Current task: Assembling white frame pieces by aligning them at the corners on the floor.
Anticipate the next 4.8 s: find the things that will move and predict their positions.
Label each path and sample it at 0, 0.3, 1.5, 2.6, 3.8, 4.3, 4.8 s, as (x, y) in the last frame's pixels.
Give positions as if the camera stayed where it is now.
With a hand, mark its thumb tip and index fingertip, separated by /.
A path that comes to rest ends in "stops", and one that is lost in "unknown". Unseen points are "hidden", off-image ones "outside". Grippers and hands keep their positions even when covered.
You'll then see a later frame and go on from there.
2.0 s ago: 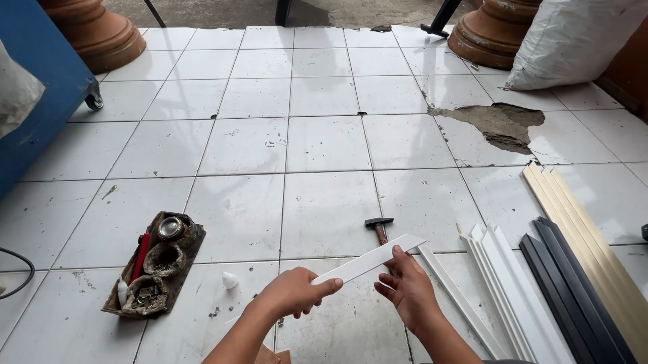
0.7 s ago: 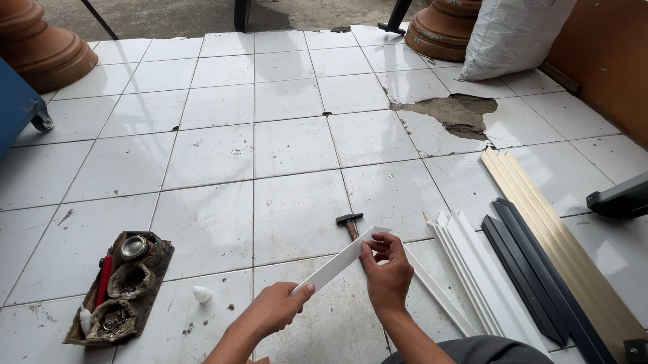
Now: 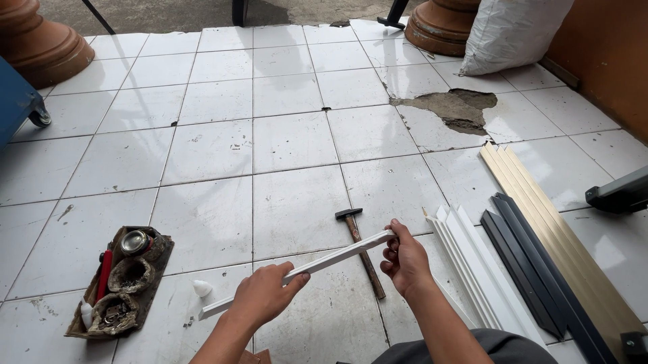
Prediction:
long white frame piece: (300, 273) (299, 271) (247, 269) (249, 258) stops
short white frame piece: (453, 302) (453, 302) (453, 302) (453, 302) (286, 264) (259, 266) (247, 276)
wooden-handled hammer: (363, 256) (363, 256) (363, 256) (363, 256) (355, 266) (296, 360) outside
left hand: (306, 275)/(292, 280) (306, 273)/(291, 286) (285, 250)/(272, 237) (306, 268)/(294, 250) (312, 274)/(309, 261) (304, 267)/(300, 253) (292, 275)/(286, 261)
right hand: (397, 221)/(388, 229) (403, 222)/(380, 230) (326, 287)/(315, 295) (425, 241)/(429, 226) (359, 285)/(372, 257) (350, 347)/(350, 345) (335, 363)/(329, 342)

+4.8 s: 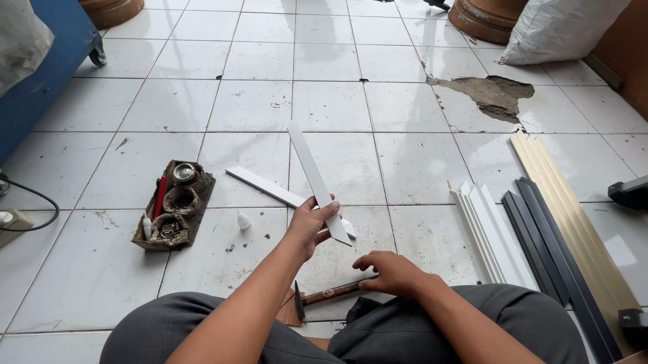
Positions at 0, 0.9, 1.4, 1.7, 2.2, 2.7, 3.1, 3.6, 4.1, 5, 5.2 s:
short white frame piece: (317, 183) (323, 174) (336, 188) (329, 192) (334, 193) (334, 196) (331, 196) (370, 193) stops
left hand: (338, 205)/(331, 196) (342, 204)/(337, 196) (351, 219)/(343, 211) (348, 215)/(340, 210) (347, 208)/(343, 214) (345, 213)/(342, 220) (337, 200)/(334, 212) (316, 194)/(323, 209) (332, 218)/(322, 226) (338, 213)/(318, 226) (335, 214)/(319, 227)
right hand: (365, 286)/(359, 271) (347, 237)/(351, 219) (351, 228)/(362, 220) (353, 221)/(359, 218) (337, 232)/(349, 245) (341, 230)/(340, 249) (344, 224)/(342, 239) (370, 228)/(386, 219) (354, 238)/(355, 230) (331, 239)/(343, 230) (331, 238)/(341, 232)

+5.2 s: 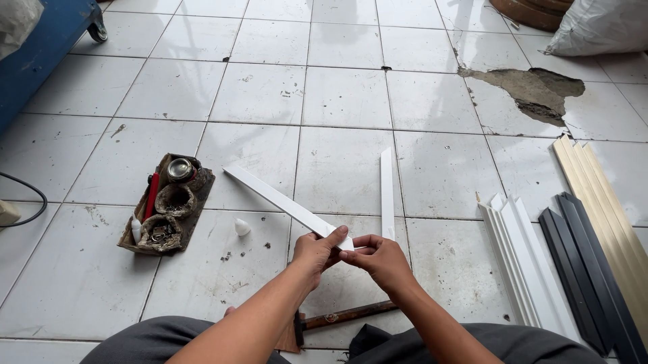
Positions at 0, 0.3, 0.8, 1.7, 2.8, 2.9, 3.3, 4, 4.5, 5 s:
short white frame piece: (387, 201) (387, 201) (387, 201) (404, 192) (380, 194) stops
small white glue bottle: (242, 227) (242, 227) (242, 227) (242, 227) hidden hidden (240, 225) (357, 272) (367, 275) (370, 276)
left hand: (347, 229)/(328, 238) (343, 216)/(327, 236) (356, 259)/(357, 239) (352, 238)/(355, 225) (262, 204)/(262, 178) (244, 214)/(237, 187) (239, 223)/(237, 220) (367, 275)/(381, 274) (371, 276)/(381, 270) (382, 271)/(388, 279)
right hand: (341, 257)/(352, 247) (346, 250)/(354, 247) (410, 253)/(416, 267) (377, 234)/(377, 252) (372, 221)/(375, 255) (376, 221)/(378, 256) (410, 244)/(409, 283) (381, 278)/(385, 272) (386, 267)/(399, 267) (389, 270)/(415, 275)

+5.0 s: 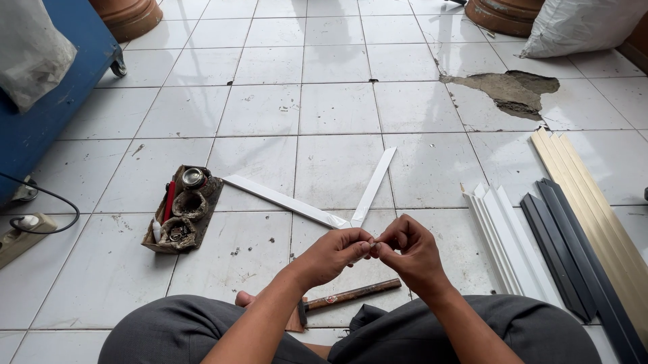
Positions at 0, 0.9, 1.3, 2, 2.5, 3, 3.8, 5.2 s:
small white glue bottle: (360, 250) (359, 264) (356, 257) (359, 246) (370, 235) (425, 235) (430, 235) (430, 235)
left hand: (370, 243)/(376, 251) (367, 243)/(374, 252) (373, 251)/(371, 247) (370, 249)/(370, 242) (377, 248)/(359, 219) (356, 234)/(346, 224) (336, 232)/(335, 231) (358, 238)/(356, 223)
right hand: (378, 246)/(401, 247) (374, 248)/(378, 235) (376, 240)/(398, 229) (385, 238)/(381, 239) (369, 249)/(369, 236) (421, 243)/(429, 232) (380, 242)/(379, 265) (367, 223)/(369, 243)

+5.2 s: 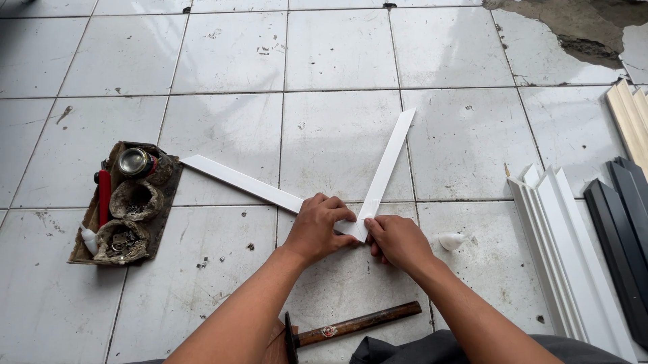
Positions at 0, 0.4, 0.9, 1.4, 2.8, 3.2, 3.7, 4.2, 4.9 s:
left hand: (357, 241)/(354, 220) (357, 241)/(353, 220) (356, 239)/(352, 220) (356, 243)/(357, 215) (351, 241)/(353, 217) (356, 243)/(351, 221) (355, 242)/(352, 229) (354, 239)/(364, 215) (356, 239)/(369, 231)
right hand: (370, 223)/(371, 247) (370, 223)/(370, 246) (370, 221)/(370, 246) (371, 221)/(372, 247) (366, 225)/(375, 246) (368, 224)/(368, 248) (365, 226)/(367, 248) (366, 228)/(367, 246) (372, 243)/(369, 251)

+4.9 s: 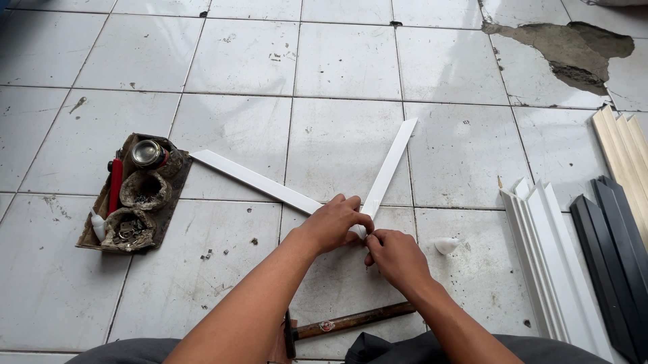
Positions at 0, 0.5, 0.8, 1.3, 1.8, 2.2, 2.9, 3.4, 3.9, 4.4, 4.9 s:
small white glue bottle: (446, 246) (446, 246) (449, 244) (382, 261) (373, 260) stops
right hand: (373, 240)/(369, 248) (500, 240)/(497, 226) (446, 256)/(457, 230) (379, 272)/(383, 263) (373, 273)/(383, 277) (374, 273)/(382, 274) (374, 269)/(385, 271) stops

